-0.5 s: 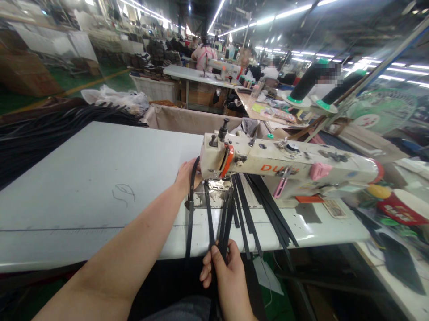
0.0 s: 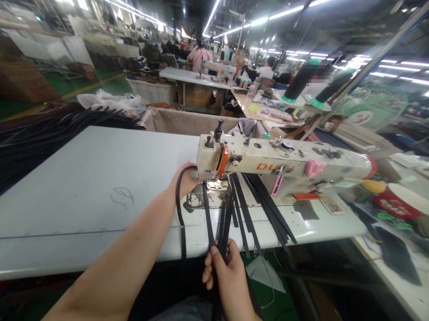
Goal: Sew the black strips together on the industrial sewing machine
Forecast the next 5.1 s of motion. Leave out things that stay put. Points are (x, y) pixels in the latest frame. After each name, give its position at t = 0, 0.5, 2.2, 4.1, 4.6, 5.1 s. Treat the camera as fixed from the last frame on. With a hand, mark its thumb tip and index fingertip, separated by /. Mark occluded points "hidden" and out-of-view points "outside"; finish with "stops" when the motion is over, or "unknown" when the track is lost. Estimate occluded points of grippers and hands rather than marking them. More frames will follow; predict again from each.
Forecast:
bunch of black strips: (222, 243) (224, 246) (224, 253) (219, 242) (218, 242) (239, 205)
long looped black strip: (180, 207) hidden (176, 200) hidden (191, 212) (197, 212)
right hand: (211, 242)/(216, 247) (212, 246)/(214, 249) (219, 258)/(217, 260) (212, 234)/(218, 238) (212, 236)/(213, 242) (235, 214)/(251, 204)

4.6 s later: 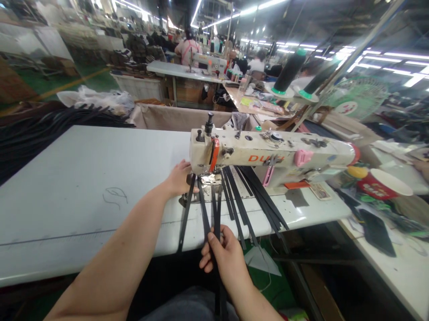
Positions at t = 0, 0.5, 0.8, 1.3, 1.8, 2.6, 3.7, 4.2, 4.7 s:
bunch of black strips: (214, 234) (234, 198) (232, 193) (234, 190) (234, 191) (236, 188) (233, 235) (227, 247) (219, 236)
left hand: (195, 189)/(199, 170) (196, 190)/(199, 168) (197, 190)/(199, 168) (198, 190)/(199, 168) (199, 183)/(199, 170) (197, 181)/(197, 170) (192, 173)/(196, 168) (198, 173)/(199, 169) (198, 172)/(198, 166)
right hand: (208, 228)/(210, 234) (230, 206)/(246, 196) (232, 202)/(240, 199) (237, 202)/(242, 200) (239, 203)/(243, 201) (243, 203)/(245, 201) (224, 232)/(226, 239) (217, 252)/(218, 253) (209, 233)/(213, 236)

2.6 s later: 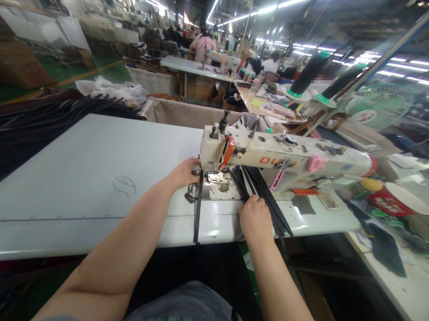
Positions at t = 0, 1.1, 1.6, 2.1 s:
bunch of black strips: (242, 189) (237, 235) (230, 246) (223, 235)
long looped black strip: (198, 203) (190, 200) stops
left hand: (203, 178)/(204, 168) (199, 170)/(203, 165) (205, 170)/(206, 167) (205, 169)/(205, 163)
right hand: (248, 205)/(250, 203) (229, 231)/(229, 238) (221, 250)/(220, 252) (214, 230)/(216, 234)

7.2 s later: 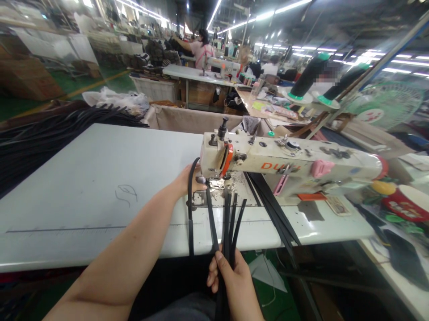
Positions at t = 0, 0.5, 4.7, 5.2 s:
bunch of black strips: (225, 250) (227, 249) (225, 259) (225, 261)
right hand: (218, 247)/(217, 251) (226, 246)/(218, 250) (224, 255)/(220, 260) (223, 255)/(223, 262)

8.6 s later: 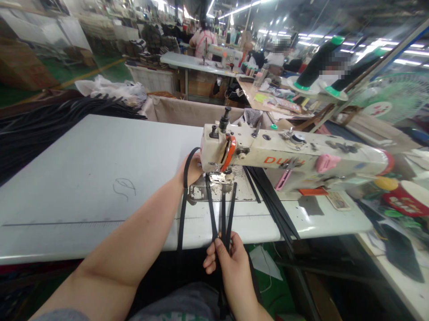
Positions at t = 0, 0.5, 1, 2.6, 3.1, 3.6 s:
long looped black strip: hidden hidden (197, 204) (191, 193) (190, 197) (190, 201)
right hand: (216, 235)/(218, 239) (216, 237)/(219, 240) (224, 241)/(217, 244) (218, 243)/(219, 238) (215, 232)/(219, 237) (214, 226)/(221, 233)

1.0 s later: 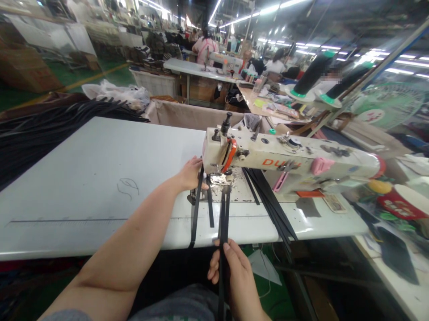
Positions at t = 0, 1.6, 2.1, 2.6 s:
bunch of black strips: (224, 243) (220, 243) (218, 234) (218, 232)
long looped black strip: (197, 205) (192, 193) (191, 198) (191, 202)
left hand: (206, 187)/(209, 166) (196, 164)/(200, 161) unknown
right hand: (224, 239)/(216, 243) (218, 242)/(219, 237) (215, 231)/(219, 236) (215, 225)/(221, 233)

